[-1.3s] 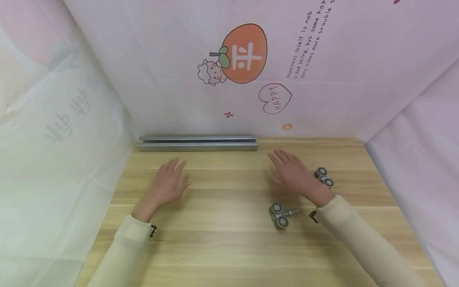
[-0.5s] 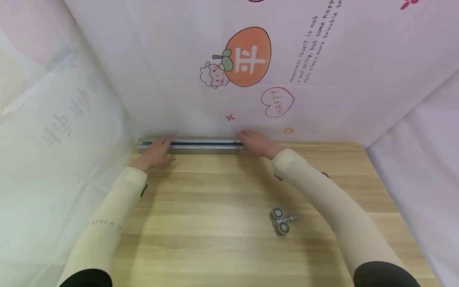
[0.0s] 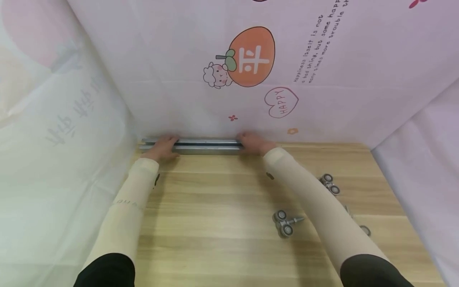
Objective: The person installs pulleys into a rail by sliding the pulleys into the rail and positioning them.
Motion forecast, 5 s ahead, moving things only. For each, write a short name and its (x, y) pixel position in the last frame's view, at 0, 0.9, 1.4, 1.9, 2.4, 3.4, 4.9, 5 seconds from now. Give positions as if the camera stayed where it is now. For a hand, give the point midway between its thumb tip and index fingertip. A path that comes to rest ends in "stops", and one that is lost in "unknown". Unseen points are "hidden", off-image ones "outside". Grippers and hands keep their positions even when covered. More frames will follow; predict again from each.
silver metal channel rail: (201, 147) (201, 147) (201, 153) (203, 166) (203, 182) (204, 192) stops
left hand: (183, 145) (180, 146) (181, 152) (179, 163) (176, 181) (178, 192) stops
right hand: (243, 146) (247, 146) (249, 154) (255, 171) (257, 188) (261, 200) (297, 226) (297, 225)

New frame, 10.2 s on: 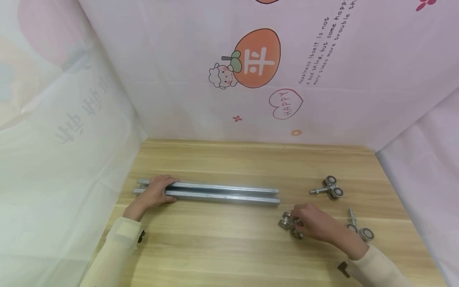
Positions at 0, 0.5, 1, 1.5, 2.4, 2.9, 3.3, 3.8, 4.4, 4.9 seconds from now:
four-wheel metal pulley with bolt: (292, 224) (293, 219) (295, 210) (295, 203) (288, 200) (286, 198) (285, 199) (282, 197) (276, 196) (272, 195)
right hand: (297, 226) (301, 220) (304, 212) (303, 204) (296, 200) (293, 199) (292, 200) (287, 199) (279, 198) (275, 198)

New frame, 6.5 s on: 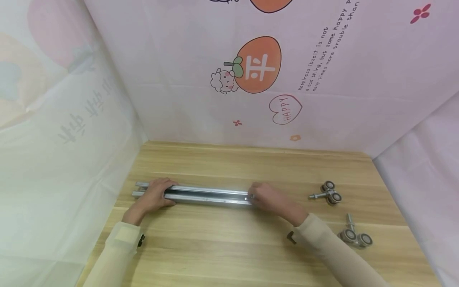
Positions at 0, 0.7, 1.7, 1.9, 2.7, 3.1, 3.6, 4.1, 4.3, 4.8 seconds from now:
four-wheel metal pulley with bolt: (251, 197) (241, 196) (225, 195) (221, 195) (215, 194) (219, 193) stops
left hand: (182, 194) (182, 194) (182, 194) (182, 194) (182, 194) (182, 194) (192, 188) (220, 185) (228, 188) (228, 195)
right hand: (254, 200) (244, 198) (228, 196) (225, 196) (219, 196) (222, 193) (239, 193) (254, 197) (257, 198) (258, 199)

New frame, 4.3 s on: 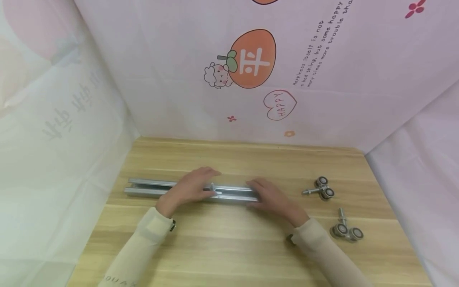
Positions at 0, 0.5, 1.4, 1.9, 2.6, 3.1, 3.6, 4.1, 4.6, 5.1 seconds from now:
four-wheel metal pulley with bolt: (213, 191) (215, 191) (206, 190) (194, 190) (178, 188) (169, 187) (159, 186) (149, 185) (143, 185) (139, 185)
left hand: (222, 184) (223, 192) (210, 192) (200, 191) (184, 188) (174, 188) (164, 186) (153, 185) (148, 185) (144, 185)

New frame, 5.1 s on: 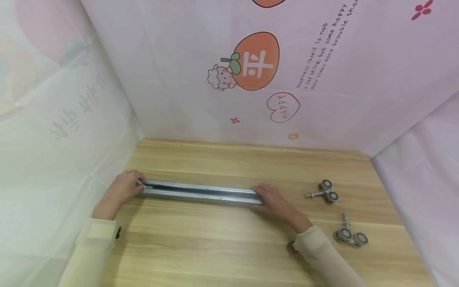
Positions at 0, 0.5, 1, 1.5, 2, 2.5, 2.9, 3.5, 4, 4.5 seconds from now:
right hand: (255, 198) (255, 198) (255, 198) (256, 198) (260, 198) (283, 200) (309, 199) (342, 204) (340, 216) (344, 219)

